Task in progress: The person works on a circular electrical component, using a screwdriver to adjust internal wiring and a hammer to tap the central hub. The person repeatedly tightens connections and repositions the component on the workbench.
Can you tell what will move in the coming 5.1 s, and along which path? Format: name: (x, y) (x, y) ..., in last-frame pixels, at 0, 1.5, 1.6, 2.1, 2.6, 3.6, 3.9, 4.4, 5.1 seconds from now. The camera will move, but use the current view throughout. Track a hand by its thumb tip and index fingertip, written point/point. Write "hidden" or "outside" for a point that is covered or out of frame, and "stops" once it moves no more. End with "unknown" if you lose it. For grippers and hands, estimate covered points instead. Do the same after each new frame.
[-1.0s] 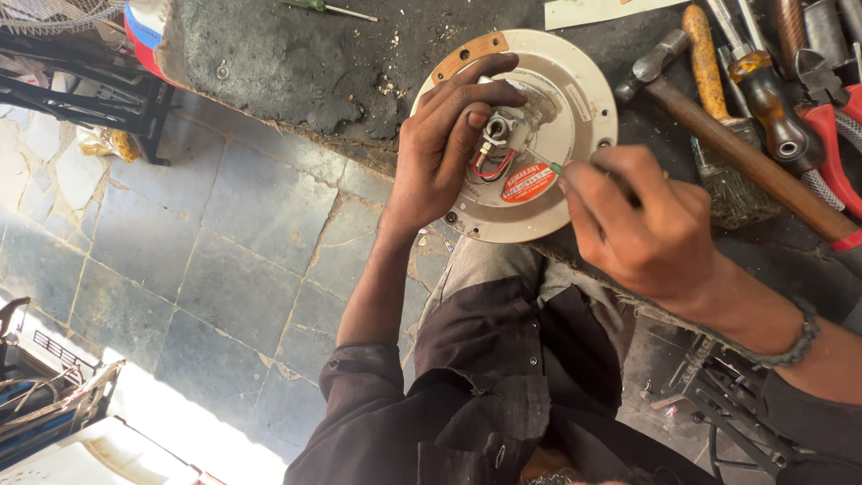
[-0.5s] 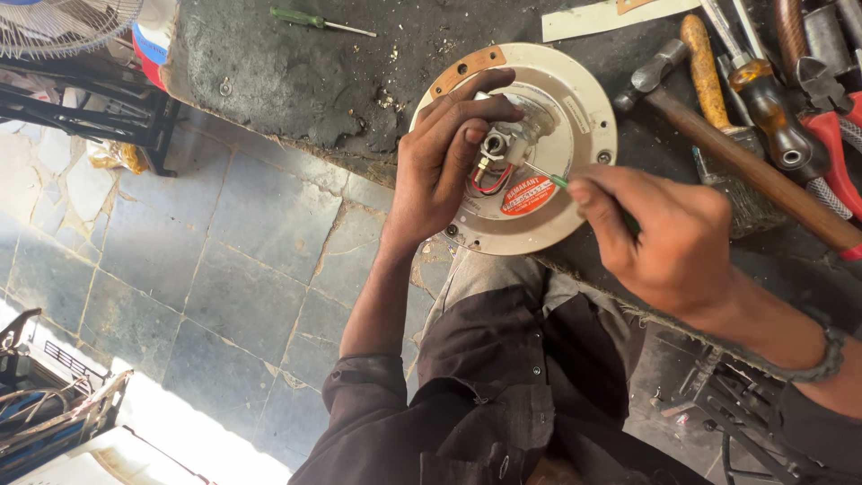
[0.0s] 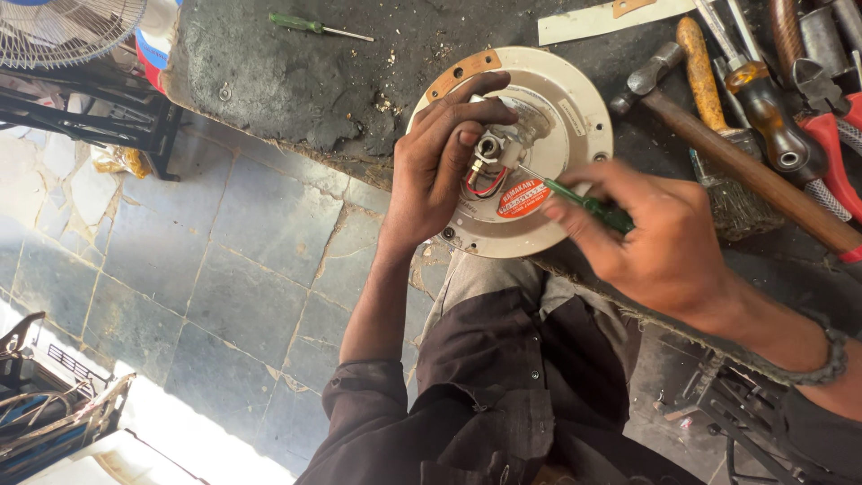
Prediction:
right hand: (556, 207)/(573, 179) (568, 199)/(582, 184) (575, 191)/(573, 180) (555, 210)/(563, 186) (561, 192)/(558, 188) (562, 193)/(579, 182) (570, 181)/(565, 184) (572, 185)/(580, 178) (567, 188)/(561, 179)

